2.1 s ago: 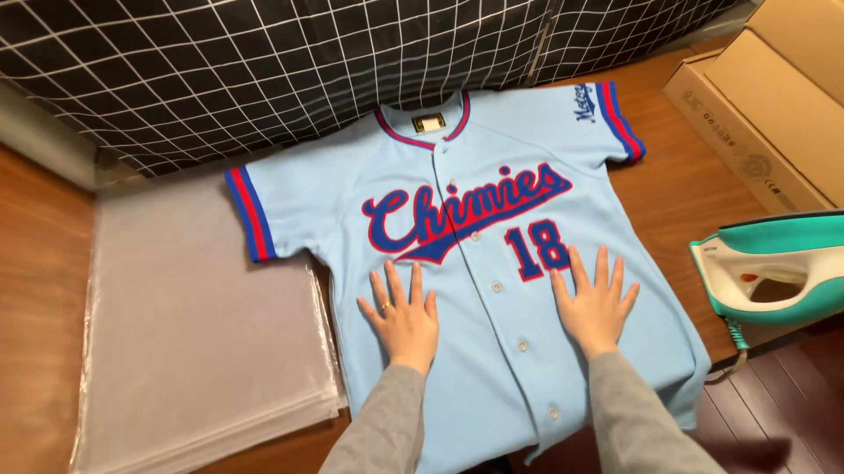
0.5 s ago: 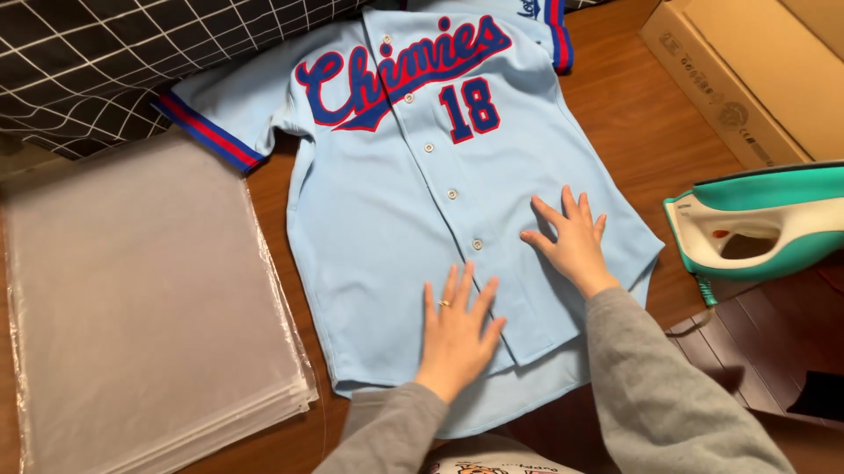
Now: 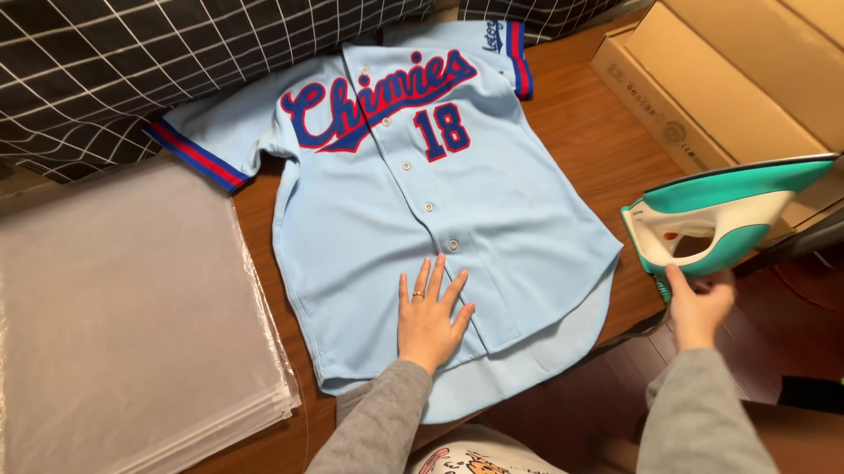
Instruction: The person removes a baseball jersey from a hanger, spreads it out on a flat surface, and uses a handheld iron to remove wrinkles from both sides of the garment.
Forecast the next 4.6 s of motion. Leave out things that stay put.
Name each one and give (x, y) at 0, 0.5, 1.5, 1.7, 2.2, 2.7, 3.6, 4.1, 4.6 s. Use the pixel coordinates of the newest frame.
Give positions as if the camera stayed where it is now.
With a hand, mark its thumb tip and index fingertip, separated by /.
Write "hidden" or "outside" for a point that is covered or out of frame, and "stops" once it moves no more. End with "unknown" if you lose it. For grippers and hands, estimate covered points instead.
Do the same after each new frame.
teal and white iron: (712, 219) (591, 222) (416, 283) (427, 280) (424, 281) (337, 319) (339, 403) (443, 401) (450, 391)
left hand: (473, 305)/(466, 270) (467, 315)/(464, 283) (300, 308)/(293, 276) (300, 308)/(295, 276) (456, 258)/(443, 260) (323, 301)/(329, 302) (312, 349)/(304, 313) (311, 352)/(300, 313) (462, 356)/(476, 379)
right hand: (672, 264)/(703, 250) (604, 216)/(607, 225) (400, 253)/(418, 255) (412, 247)/(430, 249) (482, 286)/(477, 252) (473, 273)/(475, 250) (333, 393)/(347, 334) (448, 400)/(453, 338) (489, 333)/(475, 344)

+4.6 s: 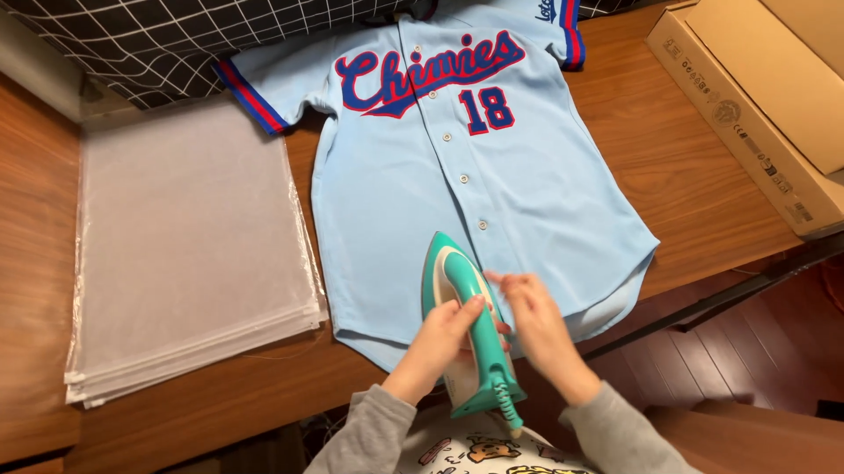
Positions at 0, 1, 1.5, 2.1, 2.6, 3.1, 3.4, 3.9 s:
teal and white iron: (467, 327) (503, 260) (507, 219) (610, 191) (601, 190) (516, 209) (513, 212) (530, 297)
left hand: (482, 296)/(492, 321) (502, 246)/(518, 278) (448, 229)/(444, 199) (445, 225)/(452, 198) (658, 192)/(635, 187) (562, 216)/(537, 213) (469, 226)/(459, 209) (463, 255)/(459, 223)
right hand: (510, 285)/(495, 296) (501, 294)/(504, 246) (509, 204)/(499, 212) (618, 164)/(608, 165) (665, 198)/(626, 209) (617, 216)/(611, 215) (522, 174)/(526, 160) (541, 290)/(536, 255)

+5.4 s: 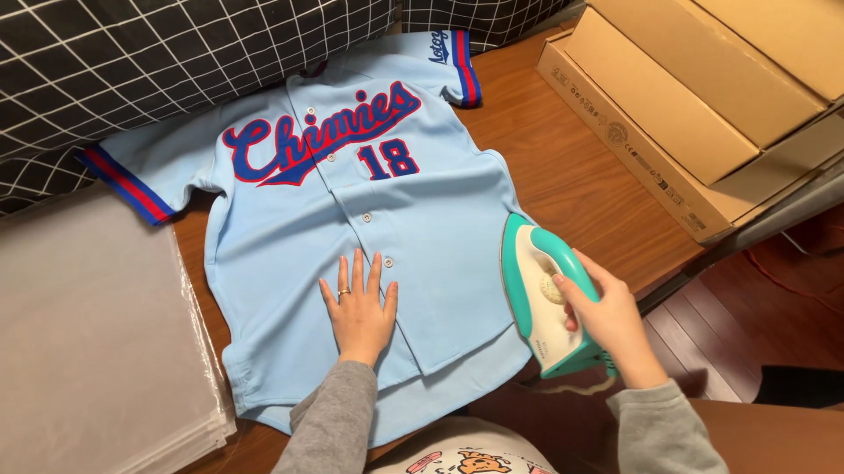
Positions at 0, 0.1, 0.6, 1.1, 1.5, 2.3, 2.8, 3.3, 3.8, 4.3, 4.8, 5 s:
light blue baseball jersey: (367, 221) (367, 221) (367, 221) (367, 221) (367, 221) (367, 221) (367, 221) (367, 221) (374, 235) (406, 245) (414, 268) (397, 285)
teal and white iron: (551, 298) (545, 295) (538, 295) (397, 377) (321, 404) (505, 290) (633, 197) (656, 174) (649, 168) stops
left hand: (394, 284)/(379, 257) (393, 288)/(379, 262) (593, 317)/(579, 314) (428, 411)/(424, 390) (285, 418)/(296, 410) (327, 364)/(298, 348) (321, 303)/(288, 289) (289, 283)/(254, 275) (275, 244)/(264, 237) (317, 313)/(334, 301) (290, 299)/(290, 274) (287, 357)/(289, 343)
right hand: (553, 281)/(569, 252) (551, 272)/(565, 251) (553, 249)/(540, 277) (519, 270)/(540, 246) (454, 288)/(456, 271) (516, 303)/(513, 297) (642, 244)/(651, 218) (615, 239)/(631, 213) (602, 264)/(628, 262) (370, 282)/(364, 260) (300, 292)/(318, 255) (269, 302)/(297, 319)

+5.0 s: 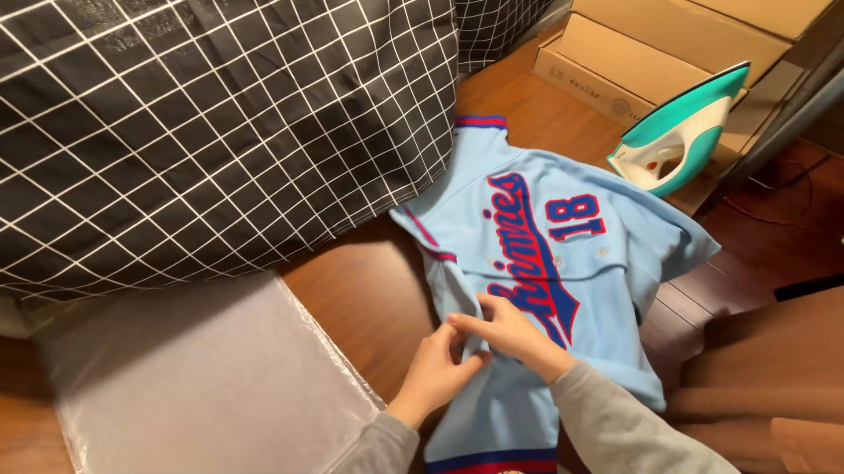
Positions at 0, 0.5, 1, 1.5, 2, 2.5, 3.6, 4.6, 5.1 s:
light blue baseball jersey: (554, 276) (580, 293) (643, 351) outside outside (647, 448) (406, 183) (434, 172) (441, 217)
left hand: (485, 357)/(476, 346) (445, 322)/(446, 255) (518, 354)/(506, 367) outside outside (436, 460)/(412, 462) (282, 143)/(271, 159) (313, 211)/(306, 203) (291, 195)/(298, 216)
right hand: (450, 316)/(477, 324) (645, 392)/(624, 382) (807, 458)/(790, 425) outside outside (778, 218)/(772, 210) (428, 92)/(424, 84) (500, 97)/(500, 79) (461, 151)/(454, 144)

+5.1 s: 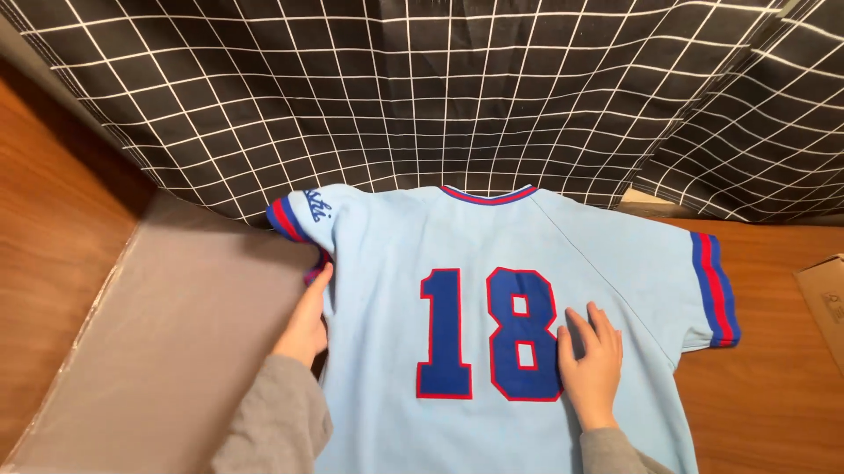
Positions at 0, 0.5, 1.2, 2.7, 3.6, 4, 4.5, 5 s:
light blue baseball jersey: (494, 362) (494, 365) (494, 365) (494, 365) (512, 401) (492, 391) stops
teal and white iron: outside outside outside outside outside (300, 331) (309, 270) (440, 268)
left hand: (333, 262)/(341, 271) (292, 313)/(253, 293) (385, 425)/(373, 382) (344, 453)/(349, 421) (287, 278)/(277, 271) (287, 250)/(290, 221) (283, 253)/(292, 224) (288, 252)/(294, 227)
right hand: (565, 332)/(567, 314) (575, 349)/(576, 328) outside/(642, 473) outside outside (244, 313)/(260, 327) (293, 237)/(300, 253) (432, 231)/(442, 247)

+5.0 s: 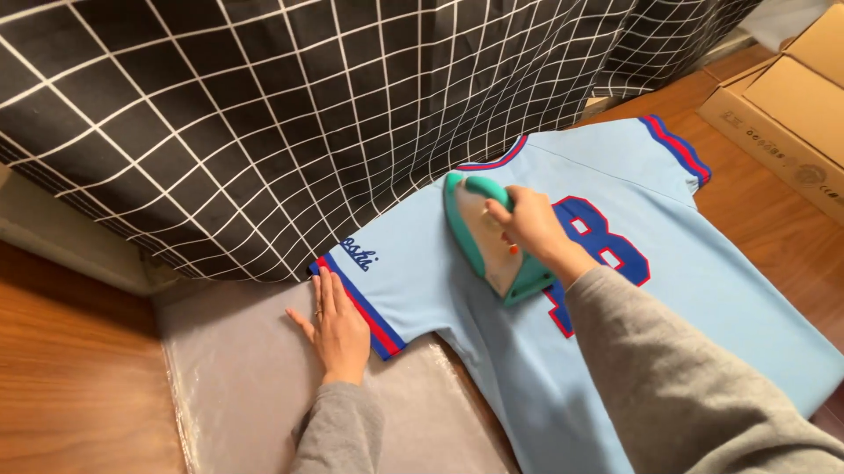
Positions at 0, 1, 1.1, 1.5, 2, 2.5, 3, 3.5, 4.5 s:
teal and white iron: (496, 237) (555, 214) (554, 212) (501, 236) (391, 313) (535, 254) (583, 214) (622, 164) (704, 148)
left hand: (343, 306)/(333, 278) (534, 184)/(511, 189) (589, 176)/(561, 187) (526, 207)/(503, 211) (402, 285)/(388, 298) (552, 205)/(551, 221) (530, 251)/(510, 233) (530, 254)/(508, 238) (741, 133)/(728, 144)
right hand: (488, 205)/(499, 215) (598, 231)/(587, 216) (592, 236)/(584, 219) (588, 233)/(582, 217) (586, 234)/(582, 220) (592, 238)/(569, 204) (599, 210)/(579, 185) (638, 155)/(632, 137) (754, 160)/(727, 155)

